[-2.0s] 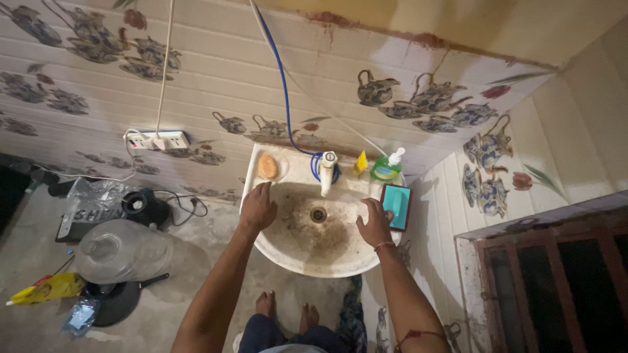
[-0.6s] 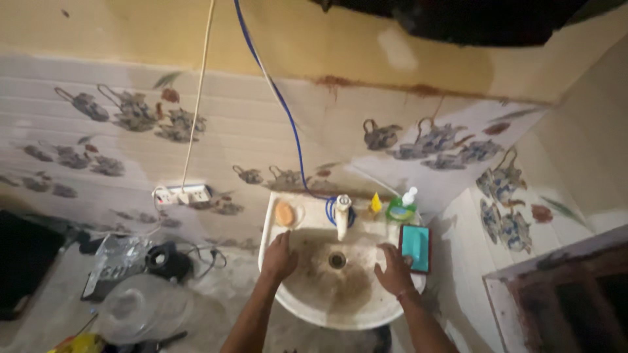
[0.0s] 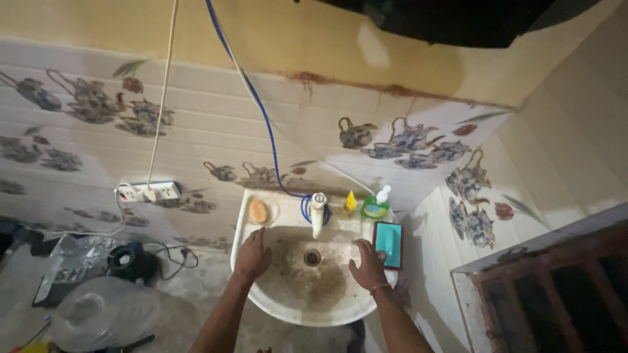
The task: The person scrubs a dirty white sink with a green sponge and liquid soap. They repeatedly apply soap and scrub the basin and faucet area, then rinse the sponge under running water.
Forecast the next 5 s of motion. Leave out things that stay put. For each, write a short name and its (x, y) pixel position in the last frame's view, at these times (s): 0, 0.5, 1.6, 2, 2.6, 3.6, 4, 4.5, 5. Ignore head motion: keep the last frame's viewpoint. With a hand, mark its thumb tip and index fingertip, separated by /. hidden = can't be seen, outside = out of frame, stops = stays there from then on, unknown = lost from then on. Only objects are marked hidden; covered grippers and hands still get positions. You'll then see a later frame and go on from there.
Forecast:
green liquid soap pump bottle: (376, 205) (376, 205) (376, 205) (376, 205) (376, 205) (370, 198) (370, 199) (363, 214) (323, 241)
left hand: (267, 249)/(262, 228) (266, 248)/(262, 227) (267, 247)/(261, 225) (265, 247)/(260, 225) (293, 268)/(300, 247) (277, 241)/(274, 234) (268, 243)/(265, 232) (258, 249)/(255, 236) (248, 266)/(250, 245)
right hand: (351, 263)/(354, 243) (351, 263)/(354, 242) (351, 263)/(354, 243) (352, 263)/(355, 243) (360, 249)/(368, 227) (379, 207)/(390, 183) (376, 208)/(380, 198) (383, 216)/(387, 208) (335, 244)/(349, 221)

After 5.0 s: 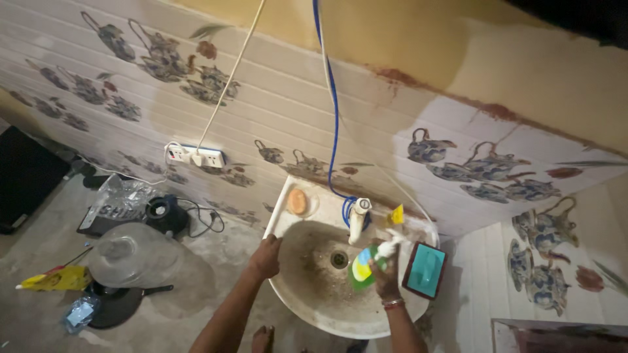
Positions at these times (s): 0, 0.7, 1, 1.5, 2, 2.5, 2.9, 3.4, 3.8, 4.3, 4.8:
green liquid soap pump bottle: (367, 265) (335, 272) (338, 271) (331, 266) (330, 266) (326, 258) (324, 256) (322, 255) (321, 262) (335, 269) (347, 270)
right hand: (371, 261)/(390, 238) (320, 263)/(333, 227) (327, 264)/(332, 230) (325, 267)/(326, 232) (324, 266)/(326, 231) (322, 261)/(321, 227) (322, 258)/(322, 225) (320, 257)/(321, 224) (320, 268)/(318, 235) (334, 279)/(333, 250) (345, 278)/(344, 249)

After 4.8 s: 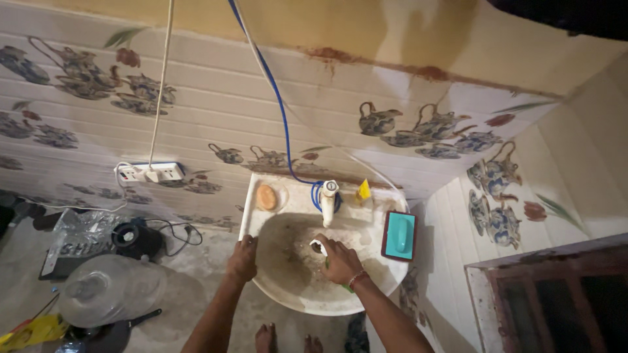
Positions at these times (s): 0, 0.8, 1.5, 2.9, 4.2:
green liquid soap pump bottle: (326, 257) (339, 256) (359, 235) (379, 192) (381, 200)
left hand: (251, 261)/(257, 238) (249, 261)/(257, 241) (254, 262)/(256, 233) (258, 257)/(259, 227) (248, 281)/(252, 239)
right hand: (325, 265)/(319, 237) (335, 258)/(336, 227) (359, 237)/(382, 214) (383, 191)/(400, 178) (384, 213)/(402, 196)

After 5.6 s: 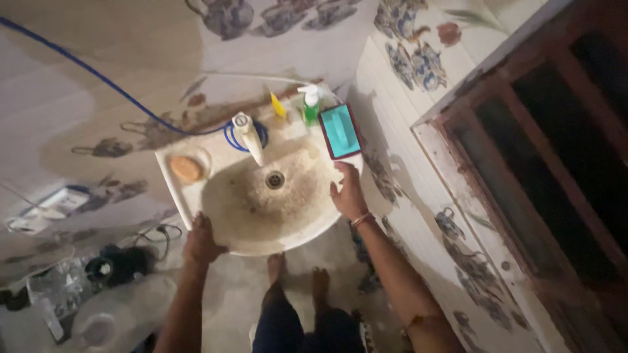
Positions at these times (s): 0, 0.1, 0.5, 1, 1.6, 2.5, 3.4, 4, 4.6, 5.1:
teal scrubber with maroon pad: (339, 131) (339, 131) (327, 115) (322, 157) (286, 174) (237, 200) (242, 203) (225, 214) (264, 207) (261, 203)
left hand: (228, 248)/(204, 213) (229, 246)/(204, 212) (228, 247)/(202, 213) (209, 220)/(187, 202) (206, 227)/(181, 201) (210, 233)/(182, 204) (213, 233)/(184, 203) (210, 234)/(181, 205) (219, 242)/(182, 205) (218, 244)/(183, 206)
right hand: (332, 180)/(338, 158) (336, 162)/(345, 142) (330, 125)/(343, 108) (339, 158)/(343, 148) (299, 181)/(301, 165) (246, 195)/(239, 180) (248, 200)/(248, 185) (233, 209)/(230, 198) (272, 198)/(268, 191) (269, 199)/(264, 192)

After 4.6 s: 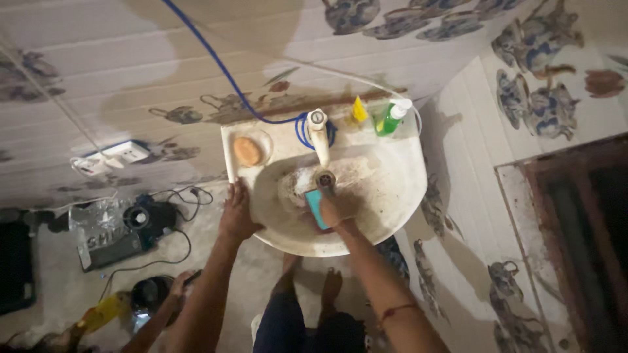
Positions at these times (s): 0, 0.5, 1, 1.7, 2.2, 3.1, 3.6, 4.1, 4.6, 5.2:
teal scrubber with maroon pad: (318, 209) (319, 204) (344, 198) (276, 193) (287, 201) (275, 191) (304, 212) (298, 202) (276, 184) (364, 182)
right hand: (324, 199)/(322, 190) (322, 200)/(318, 191) (346, 190)/(343, 180) (285, 185)/(293, 172) (295, 192)/(295, 178) (283, 182)/(289, 170) (308, 203)/(305, 196) (296, 193)/(302, 179) (284, 180)/(290, 169) (345, 182)/(346, 174)

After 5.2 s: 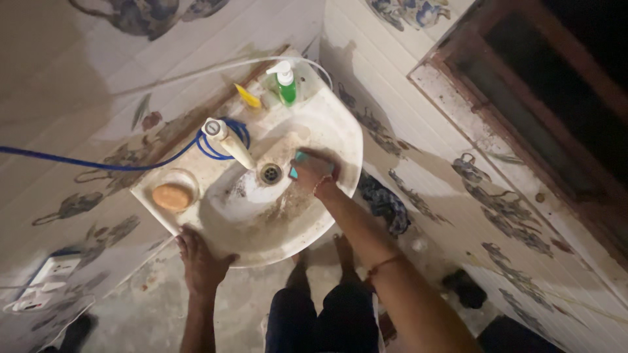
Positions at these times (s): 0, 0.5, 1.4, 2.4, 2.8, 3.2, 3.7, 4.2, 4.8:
teal scrubber with maroon pad: (306, 167) (295, 208) (303, 194) (324, 154) (302, 206) (263, 235) (326, 170) (288, 232) (299, 225)
right hand: (289, 178)/(286, 169) (290, 209)/(280, 207) (302, 205)/(289, 199) (313, 181)/(313, 176) (300, 207)/(290, 203) (261, 232)/(251, 225) (319, 189)/(312, 185) (285, 233)/(275, 228) (291, 222)/(286, 213)

